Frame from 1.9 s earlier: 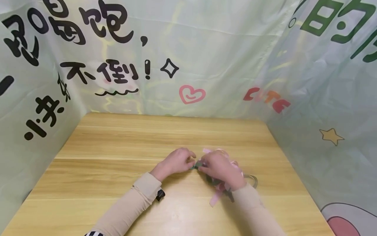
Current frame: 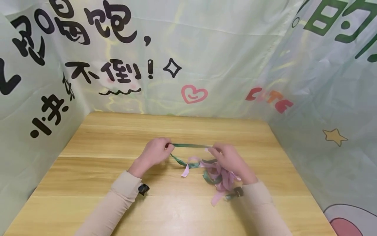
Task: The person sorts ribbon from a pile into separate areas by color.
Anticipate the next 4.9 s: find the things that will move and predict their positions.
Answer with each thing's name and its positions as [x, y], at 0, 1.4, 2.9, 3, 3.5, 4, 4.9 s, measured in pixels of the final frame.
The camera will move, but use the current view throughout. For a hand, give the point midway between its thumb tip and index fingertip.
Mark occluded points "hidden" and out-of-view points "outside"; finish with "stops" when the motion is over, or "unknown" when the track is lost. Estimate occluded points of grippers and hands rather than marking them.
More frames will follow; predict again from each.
green ribbon: [184, 146] [172, 133] [175, 127] stops
left hand: [171, 149] [134, 135] [144, 126] [143, 126] [138, 124] [151, 128] [190, 154]
right hand: [213, 154] [216, 135] [214, 127] [214, 128] [219, 126] [219, 127] [206, 159]

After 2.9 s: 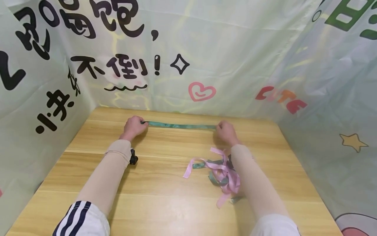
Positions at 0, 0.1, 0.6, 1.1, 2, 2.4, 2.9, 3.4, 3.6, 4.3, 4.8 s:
left hand: [149, 124] [149, 124] [144, 121] [157, 126] [197, 154] [202, 158] [208, 161] [209, 158] [208, 156] [205, 151] [201, 146]
right hand: [221, 127] [221, 127] [227, 125] [227, 127] [212, 160] [211, 168] [208, 161] [209, 158] [208, 157] [206, 158] [204, 154]

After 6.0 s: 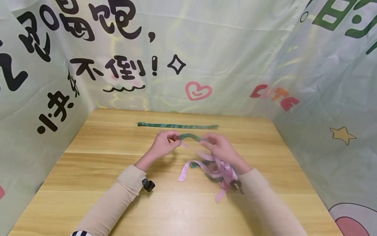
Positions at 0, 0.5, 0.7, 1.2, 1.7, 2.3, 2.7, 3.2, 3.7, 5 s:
green ribbon: [192, 136] [193, 137] [193, 136] [191, 133] [189, 135] [186, 132] [183, 131] [181, 132] [179, 132] [178, 128]
pink ribbon: [201, 155] [200, 153] [194, 149] [185, 155] [182, 160] [182, 160] [177, 157] [175, 158] [173, 160] [168, 152]
left hand: [185, 141] [178, 135] [171, 133] [162, 130] [162, 132] [152, 126] [147, 127] [140, 130] [136, 130] [136, 127]
right hand: [203, 142] [204, 142] [207, 141] [214, 138] [216, 138] [219, 137] [222, 135] [227, 133] [228, 132] [220, 131]

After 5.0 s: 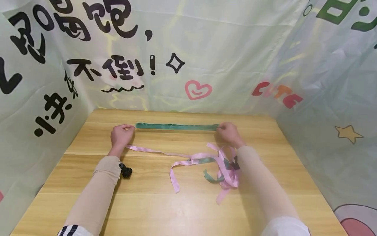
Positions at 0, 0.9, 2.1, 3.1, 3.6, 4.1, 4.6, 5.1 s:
green ribbon: [206, 160] [206, 160] [206, 160] [205, 164] [204, 161] [203, 155] [201, 149] [196, 146]
left hand: [135, 128] [133, 130] [191, 145] [203, 166] [205, 165] [200, 158] [198, 151] [194, 149]
right hand: [221, 130] [225, 128] [214, 150] [210, 162] [209, 160] [203, 155] [200, 145] [204, 146]

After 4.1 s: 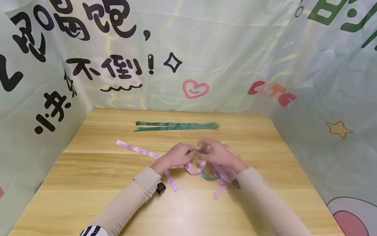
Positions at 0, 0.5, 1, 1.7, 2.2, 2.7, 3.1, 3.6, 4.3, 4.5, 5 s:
green ribbon: [200, 151] [199, 146] [194, 143] [190, 137] [185, 134] [179, 132] stops
left hand: [197, 155] [196, 148] [192, 146] [171, 139] [158, 138] [145, 136] [143, 134] [144, 130] [147, 131] stops
right hand: [201, 152] [197, 143] [201, 143] [209, 138] [210, 135] [215, 133] [218, 132] [221, 130] [219, 133] stops

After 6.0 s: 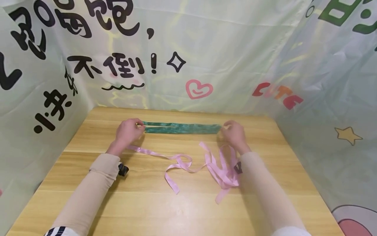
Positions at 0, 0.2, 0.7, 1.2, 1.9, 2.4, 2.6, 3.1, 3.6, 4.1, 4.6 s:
pink ribbon: [161, 156] [161, 156] [161, 156] [161, 156] [176, 164] [175, 160] [175, 158] [177, 159] [182, 158] [181, 162] [180, 156]
tangled bunch of pink ribbons: [223, 174] [223, 174] [223, 174] [223, 174] [222, 182] [223, 183] [225, 183] [232, 183] [237, 182] stops
left hand: [146, 126] [154, 129] [168, 144] [176, 157] [177, 165] [176, 156] [174, 154] [168, 153] [159, 151] [147, 154] [137, 151]
right hand: [226, 127] [220, 129] [211, 140] [203, 155] [191, 167] [202, 166] [207, 166] [216, 167] [226, 165] [232, 169] [234, 156]

